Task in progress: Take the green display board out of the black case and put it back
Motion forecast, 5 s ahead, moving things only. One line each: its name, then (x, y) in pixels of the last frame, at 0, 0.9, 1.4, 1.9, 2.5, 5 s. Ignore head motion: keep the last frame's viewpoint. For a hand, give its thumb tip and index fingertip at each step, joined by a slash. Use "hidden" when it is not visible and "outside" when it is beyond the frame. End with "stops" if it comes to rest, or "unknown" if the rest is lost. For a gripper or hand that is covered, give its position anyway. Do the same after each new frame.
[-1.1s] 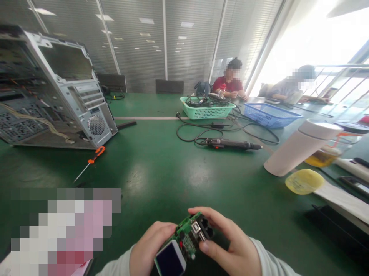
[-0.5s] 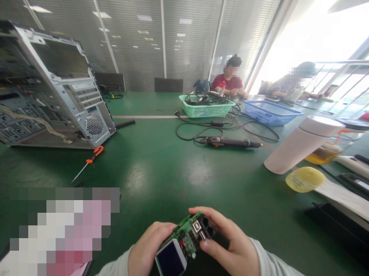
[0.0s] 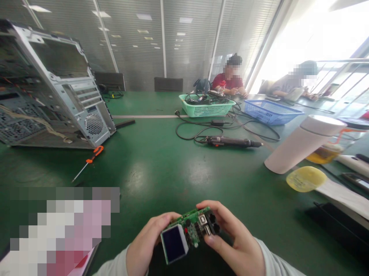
green display circuit board: (188, 233) (194, 223) (194, 219) (196, 228) (198, 231) hidden
right hand: (202, 234)/(198, 209) (205, 233)/(201, 195) (205, 221)/(201, 195) (202, 240)/(199, 216) (194, 247)/(194, 222) unknown

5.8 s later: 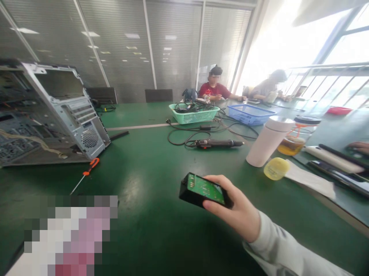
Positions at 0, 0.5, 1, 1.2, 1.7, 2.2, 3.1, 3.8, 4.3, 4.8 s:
green display circuit board: (206, 189) (186, 205) (186, 204) (186, 203) (188, 204) (189, 206) (187, 205) (186, 208) (181, 211) (161, 202)
black plastic case: (204, 194) (189, 206) (191, 202) (191, 201) (193, 215) (193, 207) (188, 204) (186, 211) (194, 214) (201, 202)
right hand: (205, 200)/(204, 182) (188, 218)/(185, 195) (194, 213)/(191, 193) (195, 210)/(191, 192) (189, 200)/(191, 218) (195, 194)/(192, 215) (194, 212)/(188, 196) (191, 215)/(191, 211) (192, 219)/(190, 195) (197, 196)/(186, 219)

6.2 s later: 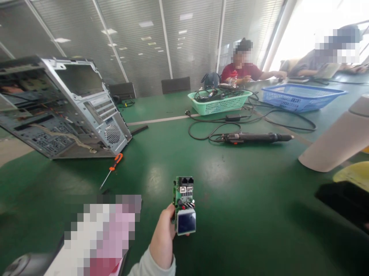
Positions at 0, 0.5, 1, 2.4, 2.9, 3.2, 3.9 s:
green display circuit board: (184, 205) (186, 206) (183, 198) (204, 211) (219, 238) (227, 247) (230, 246)
left hand: (173, 202)/(188, 207) (174, 202)/(188, 207) (180, 206)/(198, 211) (208, 223)/(197, 208) (214, 251)/(213, 227) (232, 271)/(218, 235) (225, 270)/(226, 241)

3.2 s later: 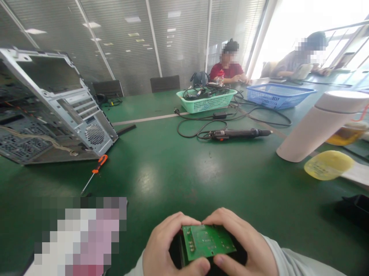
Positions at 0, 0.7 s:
left hand: (211, 263)/(202, 230) (207, 263)/(208, 234)

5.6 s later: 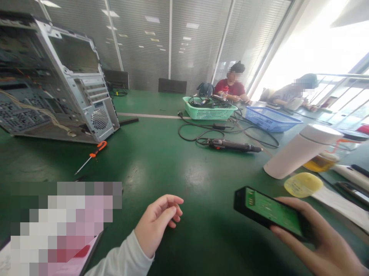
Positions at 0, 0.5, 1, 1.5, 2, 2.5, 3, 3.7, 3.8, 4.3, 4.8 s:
black plastic case: hidden (197, 212) (198, 211) (202, 227) (205, 228) (201, 219) (202, 214) (202, 218) (202, 217) (202, 217) (202, 221)
left hand: (181, 209)/(183, 205) (178, 201)/(181, 194) (174, 216)/(182, 194) (188, 216)/(189, 219) (187, 209)/(182, 222) (181, 218)/(183, 205) (183, 222)/(185, 206) (182, 217)/(183, 211) (182, 217)/(183, 211) (183, 216)/(184, 210) (181, 213)/(183, 207)

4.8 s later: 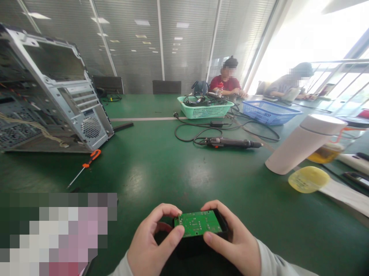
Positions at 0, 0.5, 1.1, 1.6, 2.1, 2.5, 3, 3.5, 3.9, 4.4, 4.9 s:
green display circuit board: (198, 223) (197, 223) (196, 230) (196, 230) (196, 230) (195, 231) (193, 223) (187, 217) (186, 217) (158, 199) (156, 203)
black plastic case: (202, 232) (203, 241) (205, 242) (205, 241) (205, 242) (205, 246) (206, 244) (206, 240) (206, 240) (202, 242) (201, 227)
left hand: (179, 224)/(181, 217) (178, 224)/(180, 218) (187, 241)/(191, 220) (188, 242)/(190, 225) (188, 240)/(190, 224) (188, 240)/(190, 227) (179, 224)/(185, 225) (173, 217)/(178, 217) (173, 217)/(181, 212) (150, 200)/(160, 204) (153, 201)/(171, 205)
right hand: (202, 233)/(202, 214) (202, 234)/(201, 214) (204, 241)/(200, 221) (204, 240)/(200, 220) (205, 240)/(200, 221) (203, 239)/(199, 220) (202, 233)/(199, 214) (202, 232)/(199, 213) (202, 231)/(200, 212) (203, 238)/(199, 214) (206, 227)/(204, 208)

